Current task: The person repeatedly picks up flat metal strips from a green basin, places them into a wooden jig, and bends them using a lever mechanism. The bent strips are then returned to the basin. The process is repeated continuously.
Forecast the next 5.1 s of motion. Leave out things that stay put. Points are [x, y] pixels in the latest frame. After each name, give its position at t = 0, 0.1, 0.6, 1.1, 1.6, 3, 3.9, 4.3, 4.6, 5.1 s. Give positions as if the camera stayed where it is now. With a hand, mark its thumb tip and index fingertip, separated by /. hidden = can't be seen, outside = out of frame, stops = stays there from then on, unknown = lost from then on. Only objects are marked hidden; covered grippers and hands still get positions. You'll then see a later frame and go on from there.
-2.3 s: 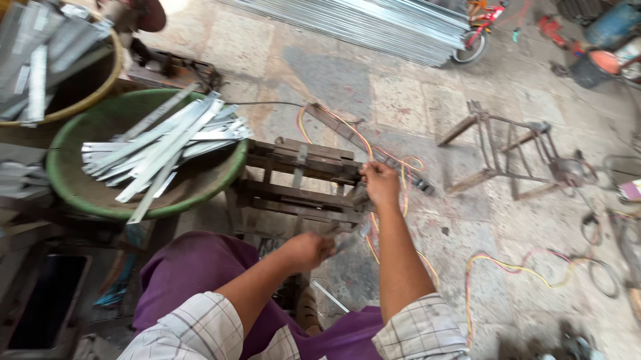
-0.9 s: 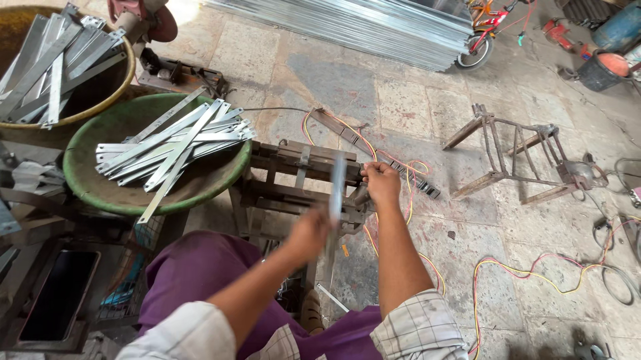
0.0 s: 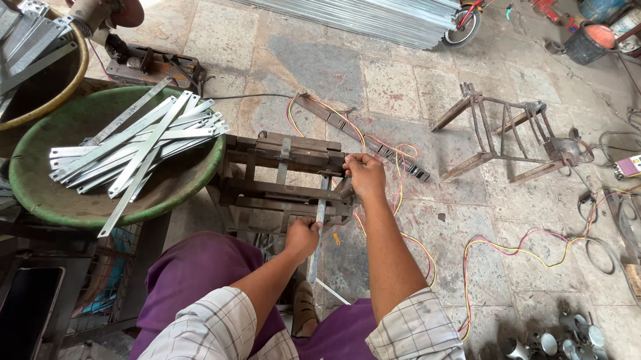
silver metal strip: [319, 226] [320, 225] [320, 224] [321, 223] [326, 239] [321, 235] [320, 232] [319, 231] [321, 216] [322, 213]
rusty bending jig lever: [346, 186] [345, 186] [343, 183] [344, 182] [348, 210] [346, 187] stops
left hand: [319, 223]/[318, 224] [320, 221]/[318, 224] [321, 220]/[318, 221] [321, 218]/[319, 218] [315, 222]/[318, 213] [325, 252]/[326, 255] [321, 254]/[321, 259] [322, 250]/[323, 258] [323, 229]/[326, 235] [324, 225]/[326, 233]
right hand: [348, 158]/[346, 159] [348, 163]/[345, 164] [349, 172]/[346, 170] [347, 172]/[345, 171] [340, 229]/[338, 220] [355, 153]/[354, 156] stops

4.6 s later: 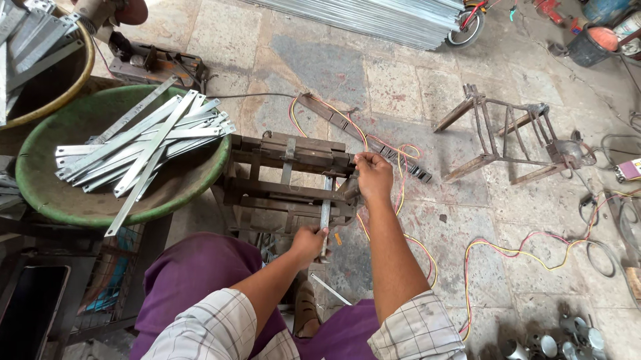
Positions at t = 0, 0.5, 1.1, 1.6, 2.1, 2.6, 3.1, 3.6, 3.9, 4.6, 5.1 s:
silver metal strip: [325, 215] [327, 212] [330, 225] [333, 229] [348, 201] hidden hidden hidden hidden hidden hidden
silver metal strip: [155, 144] [155, 144] [155, 144] [155, 144] [155, 144] [155, 144] [165, 131] [296, 154] [326, 256] [325, 226] [331, 240]
rusty bending jig lever: [349, 187] [351, 184] [355, 203] [357, 212] [360, 180] [354, 182] [357, 179] [356, 184] [356, 188] [354, 184] [358, 206]
left hand: [327, 227]/[330, 234] [329, 224]/[331, 232] [330, 221]/[332, 230] [323, 238]/[327, 216] [337, 222]/[341, 217] [282, 202]/[286, 191] [174, 132]/[173, 129] [281, 179]/[283, 168] [321, 263]/[321, 257] [322, 232]/[321, 229] [320, 222]/[321, 218]
right hand: [357, 155]/[357, 155] [358, 155]/[358, 155] [351, 216]/[348, 211] [366, 225]/[362, 216] [368, 150]/[363, 160] [362, 148]/[359, 154] [364, 146]/[361, 153] [364, 150]/[361, 156] [364, 155]/[361, 163] [360, 154]/[358, 158] [355, 221]/[350, 214]

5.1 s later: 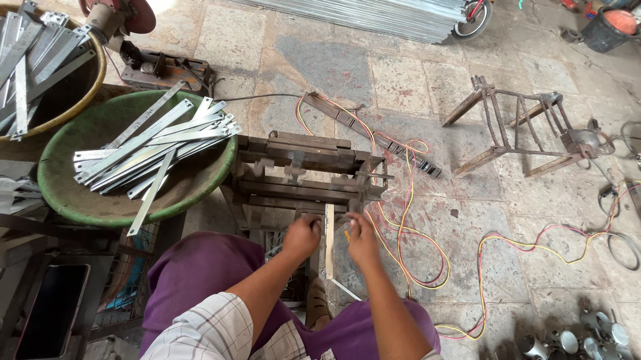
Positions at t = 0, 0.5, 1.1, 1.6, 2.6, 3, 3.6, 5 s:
silver metal strip: [330, 240] [333, 236] [341, 241] [328, 237] [322, 213] [323, 228] [339, 213] hidden
rusty bending jig lever: [356, 206] [357, 189] [353, 186] [352, 187] [343, 185] [348, 208] [350, 184] [347, 182]
left hand: [318, 223]/[319, 219] [321, 228]/[330, 208] [334, 236]/[333, 226] [328, 254]/[334, 262] [324, 227]/[327, 234] [317, 221]/[321, 225] [324, 222]/[329, 210] [189, 159]/[169, 133]
right hand: [353, 220]/[348, 214] [363, 193]/[363, 188] [359, 153]/[358, 157] [359, 154]/[358, 158] [352, 163]/[349, 165] [347, 219]/[364, 205] [364, 172]/[369, 161] [343, 160]/[345, 156]

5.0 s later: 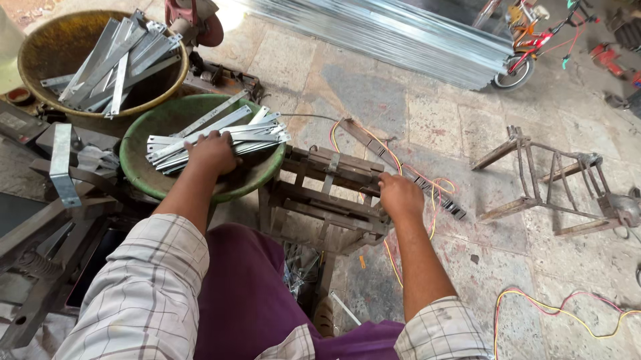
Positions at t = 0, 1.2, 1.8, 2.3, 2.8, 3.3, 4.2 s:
silver metal strip: hidden [245, 130] [352, 200] [346, 261] [349, 246] [350, 256] [368, 237]
rusty bending jig lever: [382, 205] [381, 209] [384, 210] [382, 211] [377, 207] [381, 220] [383, 211]
left hand: [240, 163]/[226, 137] [244, 143]/[245, 139] [334, 235]/[340, 229] [345, 267]/[345, 257] [349, 253]/[347, 245] [351, 247]/[350, 242] [361, 237]/[361, 234]
right hand: [381, 184]/[383, 180] [384, 183]/[387, 181] [387, 182]/[393, 176] [385, 183]/[387, 178] [380, 185]/[384, 178] [370, 234]/[374, 222] [396, 184]/[392, 182]

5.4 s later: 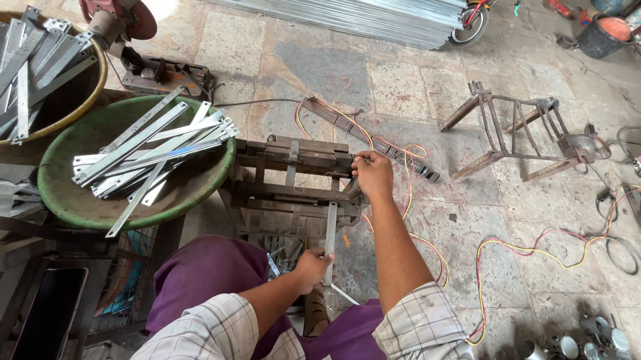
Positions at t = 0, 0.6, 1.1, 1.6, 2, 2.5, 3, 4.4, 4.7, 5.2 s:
silver metal strip: [330, 242] [326, 222] [327, 216] [325, 230] [327, 230] [344, 207] hidden hidden hidden hidden
silver metal strip: hidden hidden hidden hidden hidden hidden hidden [282, 157] [321, 259] [325, 230]
rusty bending jig lever: [352, 188] [349, 188] [348, 188] [354, 200] [350, 211] [353, 185] [353, 184] [354, 189] [350, 190] [349, 187]
left hand: [333, 253]/[334, 258] [330, 226]/[332, 229] [329, 226]/[331, 230] [325, 224]/[327, 230] [316, 228]/[317, 213] [327, 221]/[329, 218] [257, 192]/[259, 181] [281, 181]/[285, 170] [320, 254]/[322, 247] [323, 223]/[320, 223]
right hand: [358, 158]/[356, 158] [358, 159]/[356, 158] [356, 162]/[354, 160] [347, 213]/[354, 203] [358, 219]/[378, 205] [359, 157]/[365, 150] [360, 155]/[365, 149] [358, 155]/[364, 149] [356, 159]/[363, 152] [353, 157]/[360, 149]

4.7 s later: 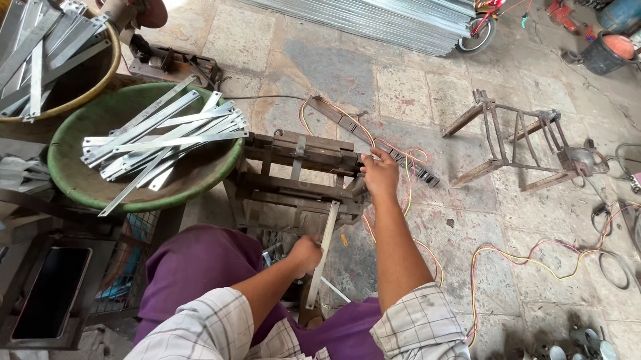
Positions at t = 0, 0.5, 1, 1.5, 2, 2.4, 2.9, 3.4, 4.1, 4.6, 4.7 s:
silver metal strip: [324, 253] [328, 225] [329, 221] [331, 233] [339, 211] [330, 225] [333, 227] [333, 222] [322, 202] [329, 207] [331, 208]
rusty bending jig lever: [356, 186] [355, 184] [352, 181] [356, 205] [351, 185] stops
left hand: [323, 247]/[325, 241] [326, 218]/[324, 217] [326, 214]/[324, 215] [320, 213]/[324, 202] [330, 210]/[330, 206] [334, 241]/[334, 227] [335, 248]/[333, 252] [335, 242]/[334, 248] [325, 212]/[327, 223] [333, 220]/[333, 230] [334, 219]/[334, 229]
right hand: [363, 156]/[370, 150] [360, 153]/[368, 146] [358, 164]/[362, 157] [355, 220]/[370, 207] [363, 153]/[365, 150] stops

